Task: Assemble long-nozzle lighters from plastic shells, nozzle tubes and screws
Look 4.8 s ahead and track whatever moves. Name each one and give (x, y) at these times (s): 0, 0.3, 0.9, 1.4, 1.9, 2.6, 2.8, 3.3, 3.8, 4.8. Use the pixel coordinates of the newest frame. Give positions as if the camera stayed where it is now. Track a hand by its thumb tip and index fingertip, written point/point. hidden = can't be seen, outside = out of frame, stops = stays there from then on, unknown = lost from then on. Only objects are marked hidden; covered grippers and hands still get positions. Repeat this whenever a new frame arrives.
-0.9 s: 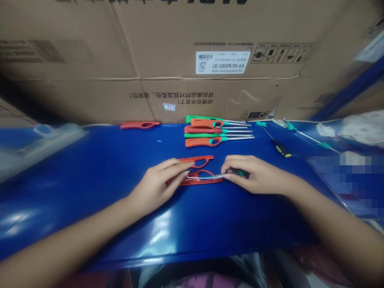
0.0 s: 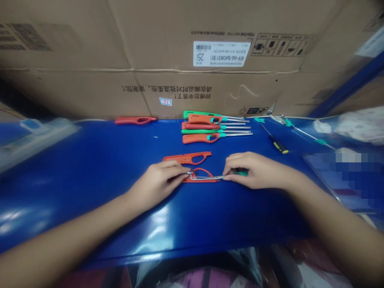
metal nozzle tube with green collar and wires: (235, 175) (234, 176) (232, 177) (226, 178) (225, 179) (225, 179) (226, 178) (223, 179) (224, 180) (226, 177)
left hand: (186, 176)/(195, 171) (187, 176)/(195, 171) (188, 176)/(194, 171) (189, 175)/(196, 170) (189, 176)/(195, 172) (189, 177)/(194, 173) (188, 178)/(194, 173) (191, 178)/(196, 176) (183, 185)/(194, 177) (185, 187)/(192, 184)
right hand: (228, 178)/(226, 182) (226, 178)/(228, 182) (217, 181)/(211, 173) (212, 182)/(211, 181) (209, 183)/(208, 183) (210, 182)/(213, 183) (211, 180)/(213, 180) (210, 186)/(211, 185) (211, 187)/(211, 187) (216, 181)/(220, 181)

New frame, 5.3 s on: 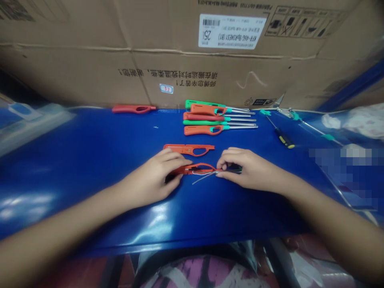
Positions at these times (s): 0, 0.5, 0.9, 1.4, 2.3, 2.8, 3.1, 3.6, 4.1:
metal nozzle tube with green collar and wires: (231, 170) (226, 171) stops
left hand: (185, 175)/(196, 166) (192, 177)/(198, 165) (192, 175)/(199, 170) (194, 177)/(200, 170) (193, 179)/(201, 163) (195, 178)/(202, 166) (197, 179)/(201, 166) stops
right hand: (218, 174)/(220, 173) (213, 175)/(212, 172) (206, 178)/(204, 175) (204, 180)/(206, 178) (207, 179)/(208, 178) (206, 176)/(207, 178) (207, 176)/(206, 178) (205, 180)/(206, 181) (206, 180)/(208, 181)

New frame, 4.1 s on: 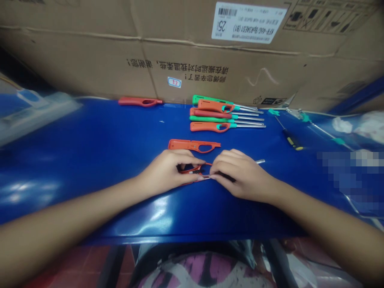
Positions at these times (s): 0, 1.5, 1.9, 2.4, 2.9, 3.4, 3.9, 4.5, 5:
red lighter shell half: (191, 170) (190, 172) (191, 172) (191, 172) (191, 175) (192, 177) (192, 174) stops
metal nozzle tube with green collar and wires: (230, 169) (229, 170) (230, 172) (230, 173) (232, 173) (236, 168) (240, 169) stops
left hand: (201, 178)/(207, 165) (202, 178)/(207, 165) (203, 179)/(208, 165) (199, 176)/(208, 165) (198, 175)/(207, 163) (196, 170)/(202, 168) (198, 167)/(201, 165) (197, 166)/(201, 164) (192, 179)/(204, 165)
right hand: (212, 176)/(213, 178) (212, 175)/(211, 179) (216, 178)/(210, 180) (217, 179)/(212, 181) (220, 174)/(216, 176) (220, 174)/(223, 174) (221, 173)/(225, 173) (234, 144)/(235, 143) (272, 105)/(277, 101)

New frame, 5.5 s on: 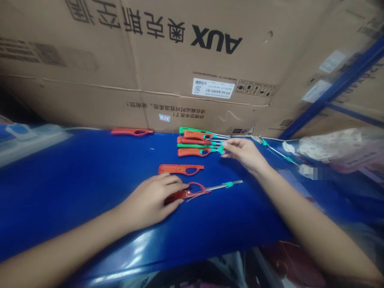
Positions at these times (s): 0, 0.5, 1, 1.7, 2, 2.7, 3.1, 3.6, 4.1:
green plastic trigger: (221, 149) (217, 166) (213, 167) (204, 179) (195, 190) stops
left hand: (182, 197)/(191, 189) (182, 197)/(191, 190) (181, 197)/(191, 190) (183, 198)/(190, 191) (183, 199)/(191, 190) (184, 199)/(189, 191) (185, 199)/(189, 190) (185, 201)/(196, 195) (185, 204)/(198, 196)
right hand: (220, 143)/(223, 147) (216, 163)/(214, 159) (215, 167)/(214, 165) (209, 180)/(209, 181) (202, 190)/(199, 192) (200, 194)/(199, 196) (203, 195)/(200, 196) (207, 193)/(201, 192) (206, 191)/(201, 193)

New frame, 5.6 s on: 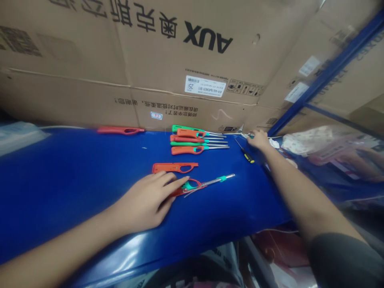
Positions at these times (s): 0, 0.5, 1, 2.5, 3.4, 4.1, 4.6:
clear lighter fuel tank: hidden (242, 134) (210, 142) (173, 186) stops
left hand: (172, 195)/(189, 180) (172, 194)/(188, 179) (181, 186)/(186, 173) (181, 189)/(184, 186) (182, 190)/(186, 186) stops
right hand: (245, 137)/(249, 133) (239, 139)/(240, 134) (210, 147)/(210, 148) (190, 186)/(192, 188) (189, 186)/(192, 188) stops

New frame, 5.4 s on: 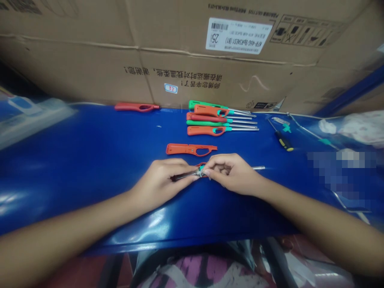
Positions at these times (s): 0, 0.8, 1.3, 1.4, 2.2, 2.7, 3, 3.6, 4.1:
left hand: (196, 178)/(202, 171) (198, 175)/(202, 170) (198, 175)/(203, 170) (198, 175)/(203, 170) (199, 175)/(203, 170) (198, 175)/(203, 169) (192, 175)/(196, 171) (189, 176)/(192, 172) (188, 174)/(188, 173)
right hand: (203, 172)/(205, 176) (204, 169)/(205, 173) (204, 169)/(205, 173) (204, 169)/(205, 172) (203, 171)/(204, 174) (204, 171)/(204, 173) (206, 165)/(206, 166) (209, 163)/(206, 164) (207, 186)/(192, 173)

